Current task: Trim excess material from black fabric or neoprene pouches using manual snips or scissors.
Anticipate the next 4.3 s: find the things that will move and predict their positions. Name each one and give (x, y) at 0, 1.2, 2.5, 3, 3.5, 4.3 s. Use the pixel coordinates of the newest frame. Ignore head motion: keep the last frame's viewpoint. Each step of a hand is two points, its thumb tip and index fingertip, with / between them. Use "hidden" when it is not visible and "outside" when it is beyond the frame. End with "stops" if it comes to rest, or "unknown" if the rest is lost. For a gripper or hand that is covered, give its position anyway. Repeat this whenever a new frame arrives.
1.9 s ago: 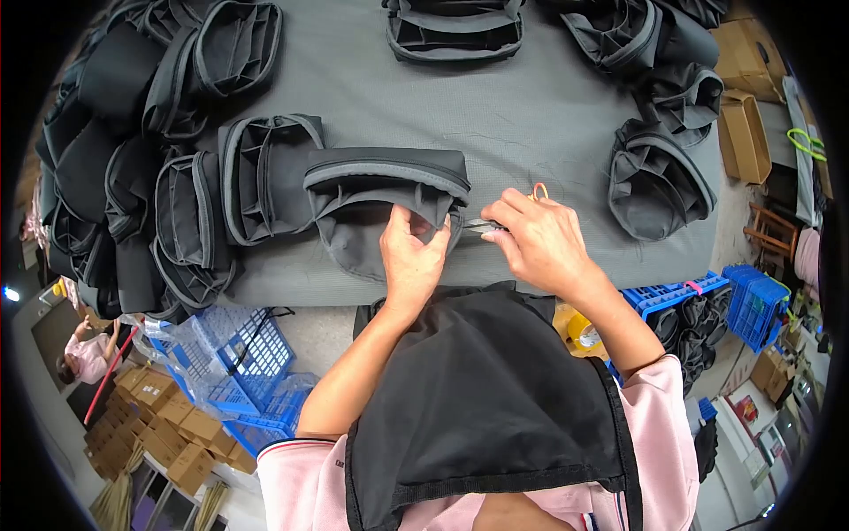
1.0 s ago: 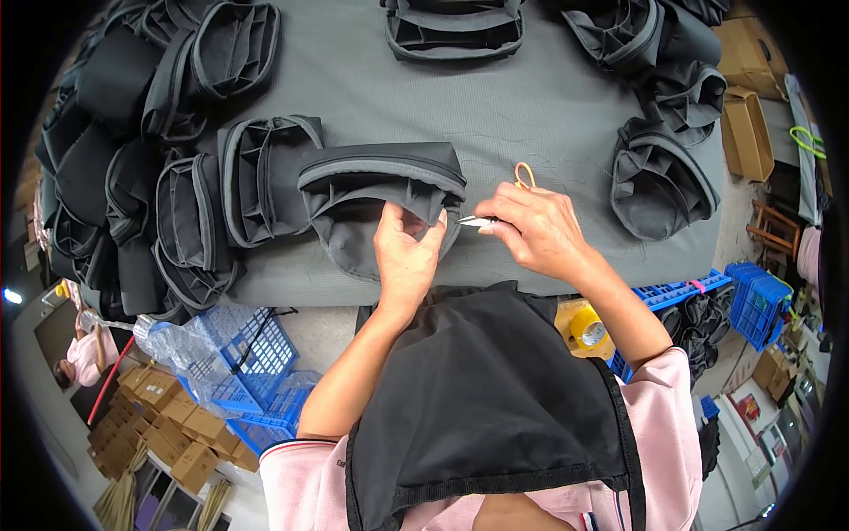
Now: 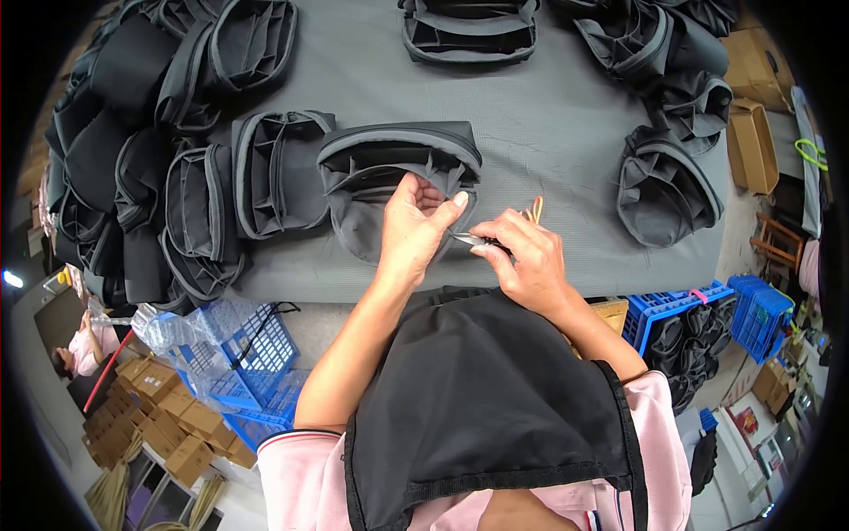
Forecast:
black fabric pouch with grey trim: (397, 186) (432, 224) (416, 217) (436, 234) (445, 233) (431, 227)
black thread snips with orange cord: (484, 243) (513, 244) (506, 239) (503, 255) (515, 250) (502, 246)
left hand: (466, 196)/(443, 188) (477, 291)/(470, 280) (472, 265)/(466, 236) (461, 289)/(469, 269) (472, 291)/(475, 245) (390, 164)/(421, 161)
right hand: (479, 246)/(481, 233) (497, 253)/(502, 252) (505, 247)/(508, 225) (498, 262)/(497, 247) (510, 264)/(512, 241) (465, 263)/(496, 229)

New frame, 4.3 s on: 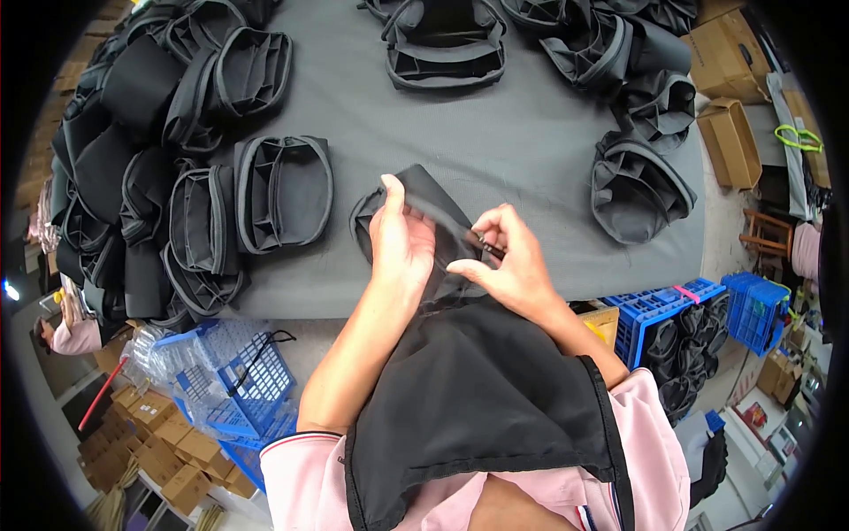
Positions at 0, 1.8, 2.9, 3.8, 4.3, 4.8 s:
black fabric pouch with grey trim: (422, 232) (406, 227) (410, 212) (413, 226) stops
black thread snips with orange cord: (488, 247) (497, 231) (498, 215) (507, 206) (497, 224) (497, 218)
left hand: (384, 176)/(412, 175) (462, 185)/(447, 205) (458, 198)/(443, 203) (460, 210)/(450, 213) (462, 209)/(449, 211) (457, 206)/(445, 208)
right hand: (454, 264)/(482, 232) (477, 235)/(487, 215) (495, 223)/(497, 204) (482, 216)/(482, 211) (497, 232)/(498, 213) (497, 226)/(498, 210)

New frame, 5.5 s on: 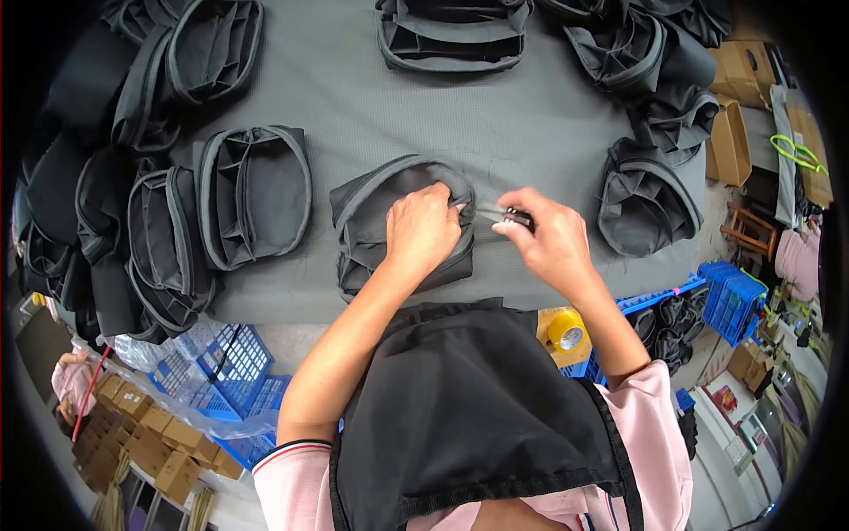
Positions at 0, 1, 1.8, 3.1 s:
black fabric pouch with grey trim: (401, 226) (404, 218) (431, 262) (445, 275)
black thread snips with orange cord: (511, 216) (519, 220) (509, 235) (501, 280)
left hand: (454, 208)/(441, 207) (467, 213)/(450, 191) (479, 266)/(477, 235) (462, 231)/(468, 237)
right hand: (502, 227)/(511, 204) (506, 222)/(521, 205) (507, 249)/(511, 225) (501, 288)/(507, 269)

